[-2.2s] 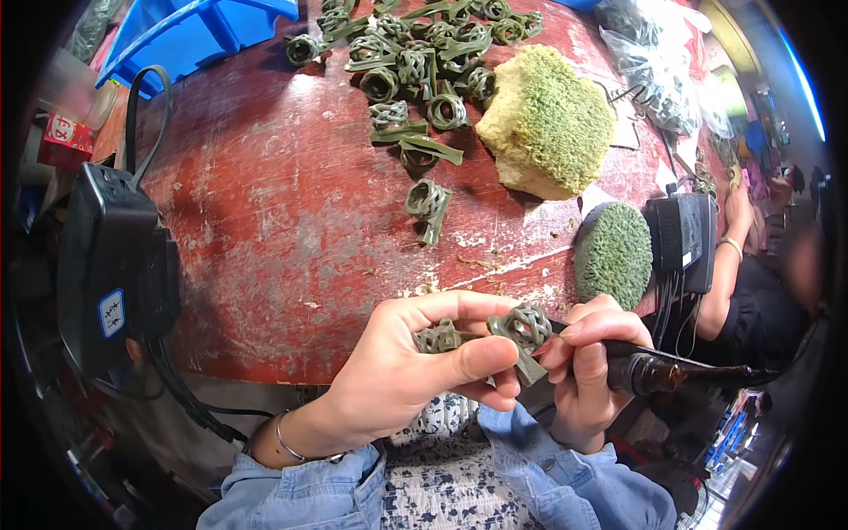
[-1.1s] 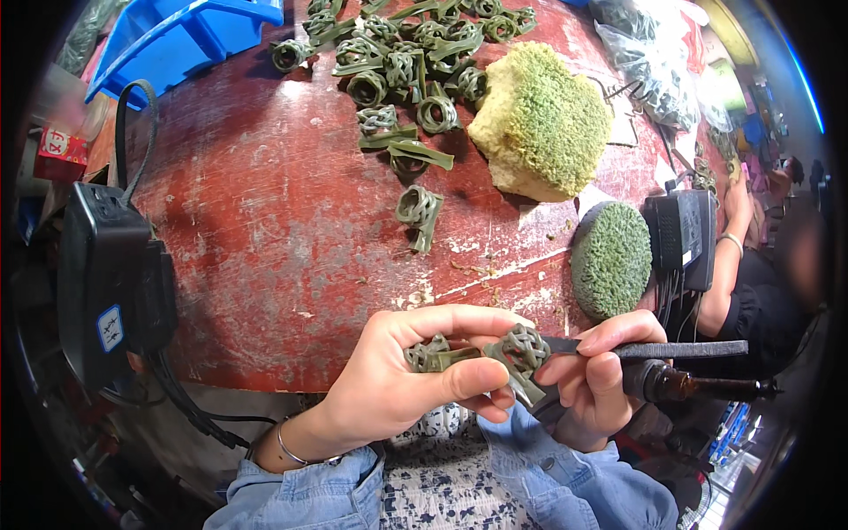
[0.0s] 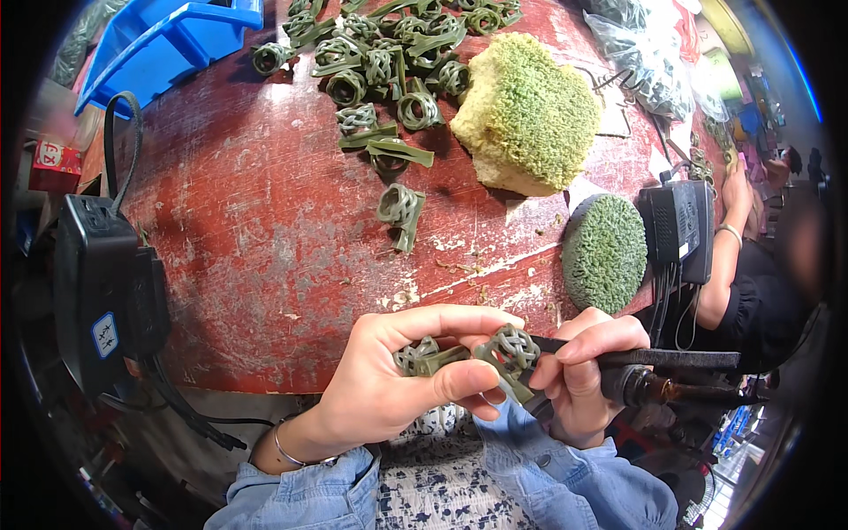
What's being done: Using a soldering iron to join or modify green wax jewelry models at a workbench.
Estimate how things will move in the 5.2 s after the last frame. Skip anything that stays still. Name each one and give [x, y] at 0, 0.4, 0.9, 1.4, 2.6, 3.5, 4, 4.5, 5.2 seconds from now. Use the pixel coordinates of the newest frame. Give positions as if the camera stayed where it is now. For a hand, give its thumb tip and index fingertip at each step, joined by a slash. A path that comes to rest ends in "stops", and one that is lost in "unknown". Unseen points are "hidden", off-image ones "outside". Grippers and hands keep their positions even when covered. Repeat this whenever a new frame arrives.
black soldering iron: [659, 388] [665, 372] [668, 326] [672, 354] [513, 324] [498, 338] [498, 337] [503, 340] [491, 338]
flat metal scalpel: [636, 356] [638, 346] [627, 315] [633, 330] [559, 376] [551, 373] stops
green wax ring model: [510, 355] [511, 355] [511, 356] [511, 356] [427, 298] [413, 289] stops
green wax ring model: [423, 358] [422, 355] [422, 355] [423, 357] [365, 373] [352, 358] [354, 356] [353, 354] [358, 348]
left hand: [500, 373]/[500, 324] [495, 365]/[502, 326] [495, 367]/[502, 327] [500, 368]/[505, 322] [406, 329]/[411, 308] [409, 326]/[418, 310] [408, 324]/[419, 311] [398, 326]/[415, 322] [397, 324]/[411, 307]
right hand: [585, 365]/[569, 346] [591, 354]/[570, 349] [591, 334]/[580, 341] [600, 333]/[578, 329] [487, 377]/[522, 324] [480, 375]/[526, 343] stops

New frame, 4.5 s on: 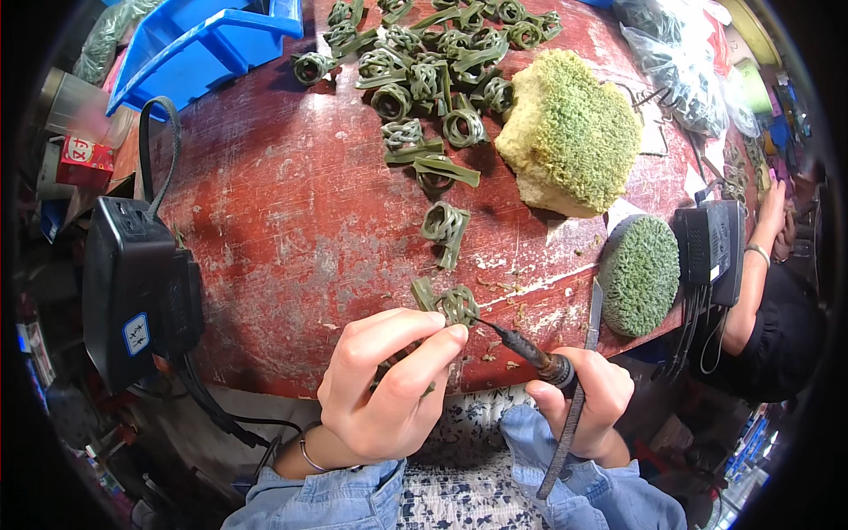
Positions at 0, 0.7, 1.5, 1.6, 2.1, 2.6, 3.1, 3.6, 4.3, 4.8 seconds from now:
black soldering iron: [535, 356] [524, 354] [545, 352] [541, 352] [533, 357] [529, 356] [529, 355] [537, 356] [540, 359] [641, 255]
flat metal scalpel: [580, 395] [576, 392] [585, 390] [584, 391] [578, 393] [576, 393] [578, 392] [580, 394] [582, 393] [657, 331]
green wax ring model: [452, 305] [450, 302] [468, 312] stops
green wax ring model: [391, 366] [396, 360] [398, 372] [400, 371] [403, 372] stops
left hand: [435, 340]/[455, 338] [434, 338]/[452, 324] [445, 334]/[448, 313] [448, 332]/[448, 313] [448, 326]/[449, 305] [443, 333]/[452, 306] [444, 332]/[449, 306] [443, 329]/[449, 306] [443, 329]/[449, 306] [450, 329]/[452, 311]
right hand: [512, 387]/[555, 360] [511, 384]/[554, 357] [520, 385]/[558, 352] [519, 386]/[556, 353] [518, 385]/[557, 358] [517, 381]/[555, 357] [516, 382]/[557, 358] [519, 387]/[556, 362] [519, 387]/[556, 362] [625, 284]/[655, 284]

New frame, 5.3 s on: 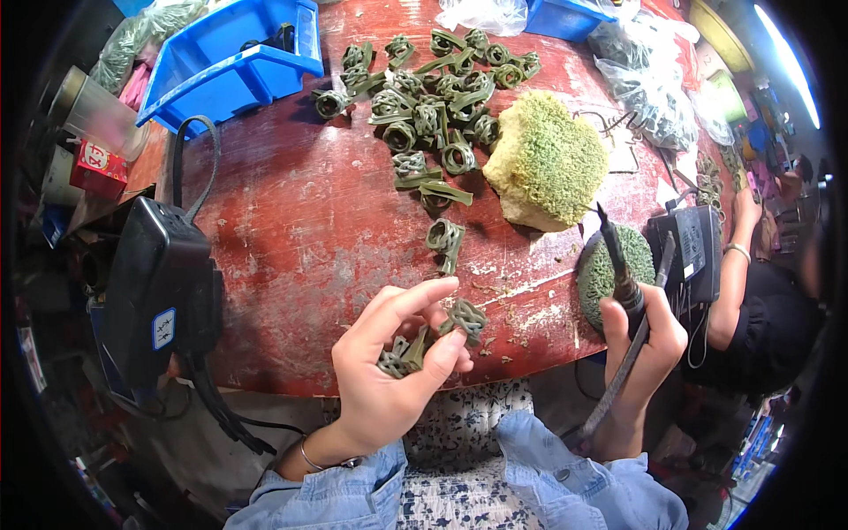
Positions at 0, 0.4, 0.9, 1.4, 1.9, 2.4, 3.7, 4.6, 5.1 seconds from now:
black soldering iron: [620, 269] [502, 256] [451, 232] [516, 270] [548, 272] [590, 286] [596, 295] [665, 367] [663, 380]
flat metal scalpel: [639, 338] [547, 333] [500, 284] [546, 354] [573, 354] [599, 358] [610, 340] [632, 348] [634, 358]
green wax ring model: [464, 321] [397, 311] [380, 315] [370, 316] [330, 331] [188, 23] hidden hidden hidden
green wax ring model: [400, 356] [377, 345] [351, 342] [362, 344] [302, 366] hidden hidden hidden hidden
green wax ring model: [444, 242] [444, 242] [439, 251] [464, 292] [478, 306] [525, 333] [496, 352] [503, 358] [517, 360]
left hand: [455, 338]/[452, 289] [370, 322]/[398, 268] [347, 315]/[388, 275] [336, 324]/[379, 266] [355, 335]/[368, 295] [217, 19]/[214, 28] [489, 387]/[481, 314] [501, 392]/[493, 324] [512, 392]/[504, 332]
right hand: [592, 301]/[623, 295] [480, 298]/[507, 256] [449, 275]/[476, 242] [476, 318]/[503, 296] [496, 338]/[518, 313] [543, 344]/[557, 327] [556, 335]/[537, 312] [596, 357]/[579, 337] [591, 369]/[581, 342]

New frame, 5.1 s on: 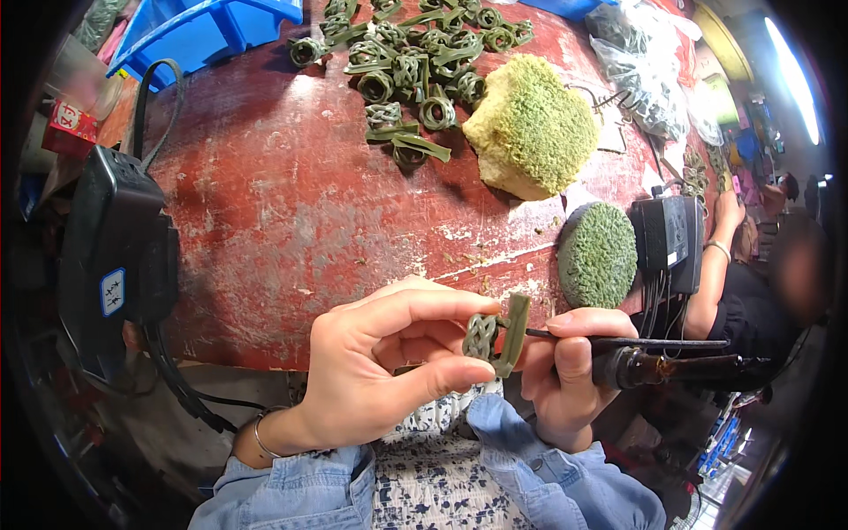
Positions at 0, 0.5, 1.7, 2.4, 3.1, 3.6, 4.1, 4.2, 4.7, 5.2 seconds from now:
black soldering iron: [656, 368] [624, 306] [643, 362] [646, 388] [653, 375] [649, 366] [644, 337] [661, 341] [657, 407] [636, 410]
flat metal scalpel: [625, 342] [585, 307] [615, 333] [634, 363] [632, 347] [626, 336] [627, 309] [636, 321] [633, 376] [624, 380]
green wax ring model: [496, 337] [505, 346] [509, 349] [513, 344] [517, 350] [523, 349] [525, 370] [523, 368] [516, 354] [516, 351]
left hand: [487, 373]/[481, 304] [488, 375]/[491, 311] [503, 387]/[488, 318] [502, 374]/[499, 317] [500, 380]/[506, 319] [522, 390]/[501, 318] [508, 402]/[517, 337] [507, 407]/[506, 340] [512, 397]/[487, 326] [507, 383]/[492, 325]
right hand: [577, 351]/[566, 321] [556, 319]/[531, 317] [570, 341]/[556, 325] [579, 362]/[575, 342] [586, 350]/[573, 329] [587, 340]/[571, 331] [589, 321]/[557, 307] [627, 314]/[588, 304] [592, 386]/[567, 368] [573, 378]/[566, 355]

